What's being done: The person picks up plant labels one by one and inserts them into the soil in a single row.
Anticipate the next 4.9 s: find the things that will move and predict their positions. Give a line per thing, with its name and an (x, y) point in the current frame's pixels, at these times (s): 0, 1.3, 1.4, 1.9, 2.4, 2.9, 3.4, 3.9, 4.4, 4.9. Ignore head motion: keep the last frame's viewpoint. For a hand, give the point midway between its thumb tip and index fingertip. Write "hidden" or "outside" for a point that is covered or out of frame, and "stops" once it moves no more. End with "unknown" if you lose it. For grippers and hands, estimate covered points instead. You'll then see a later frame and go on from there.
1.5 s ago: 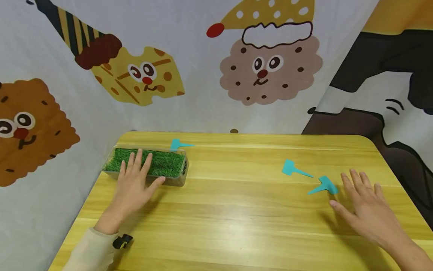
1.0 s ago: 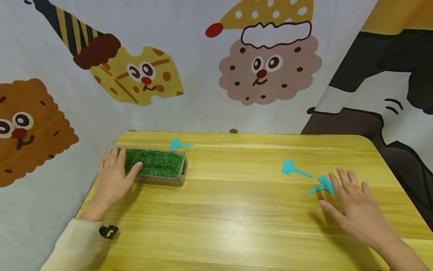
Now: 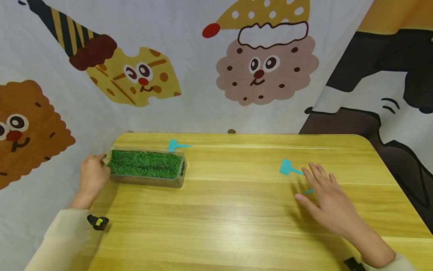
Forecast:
clear tray of artificial grass: (146, 167) (165, 172) (166, 172) (173, 173) (180, 175) (187, 177) (194, 179) (202, 182) (208, 184) (214, 186)
left hand: (103, 161) (121, 165) (122, 166) (129, 166) (137, 167) (145, 168) (153, 169) (161, 173) (167, 175) (173, 178)
right hand: (301, 181) (261, 167) (258, 167) (245, 170) (234, 177) (231, 180) (235, 182) (244, 186) (252, 189) (259, 189)

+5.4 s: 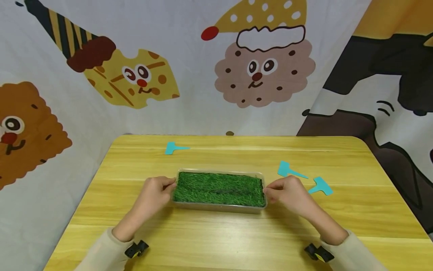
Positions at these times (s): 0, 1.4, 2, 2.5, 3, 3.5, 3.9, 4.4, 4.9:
clear tray of artificial grass: (219, 190) (237, 200) (241, 204) (244, 207) stops
left hand: (178, 184) (192, 196) (195, 200) (197, 202) (198, 202) (194, 193) (186, 167) (178, 147) (174, 144)
right hand: (265, 192) (284, 202) (288, 206) (291, 208) stops

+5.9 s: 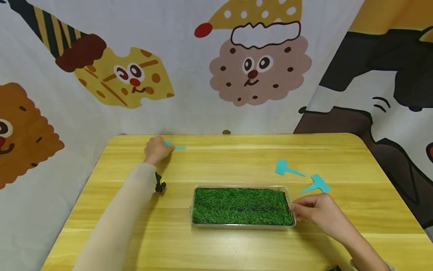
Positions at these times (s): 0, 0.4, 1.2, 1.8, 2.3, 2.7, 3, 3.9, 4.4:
turquoise T-shaped plant label: (169, 148) (170, 147) (168, 147) (167, 141) (166, 141) (169, 145) (171, 148) (185, 165) (197, 176)
left hand: (170, 149) (170, 148) (163, 150) (162, 140) (163, 141) (166, 146) (168, 149) (179, 167) (189, 178)

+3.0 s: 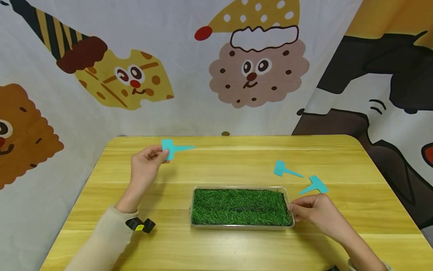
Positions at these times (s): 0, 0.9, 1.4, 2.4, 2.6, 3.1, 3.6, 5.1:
turquoise T-shaped plant label: (171, 149) (185, 165) (197, 177) (206, 195) (206, 195) (208, 199) (211, 201) (211, 201)
left hand: (168, 150) (179, 168) (189, 179) (201, 193) (201, 194) (202, 196) (206, 199) (199, 190)

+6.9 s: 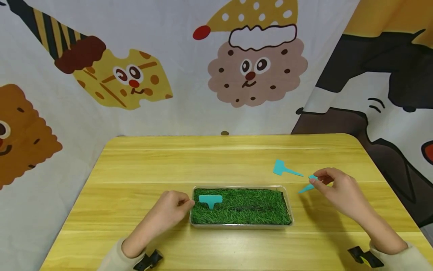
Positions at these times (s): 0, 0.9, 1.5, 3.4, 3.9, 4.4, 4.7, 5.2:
turquoise T-shaped plant label: (314, 184) (314, 184) (315, 183) (321, 173) (323, 167) (318, 163) (312, 163) (297, 169)
right hand: (314, 179) (319, 177) (316, 181) (330, 168) (332, 164) (329, 165) (324, 165) (308, 171)

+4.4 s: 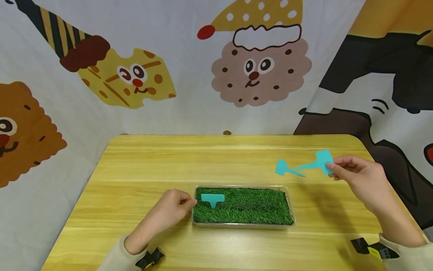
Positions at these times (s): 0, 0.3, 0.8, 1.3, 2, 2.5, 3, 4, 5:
turquoise T-shaped plant label: (321, 163) (315, 163) (299, 169) (283, 176) (261, 190) (255, 195) (252, 197) (248, 199) (243, 200)
right hand: (332, 165) (326, 165) (311, 171) (297, 177) (274, 190) (267, 193) (263, 195) (257, 197) (251, 198)

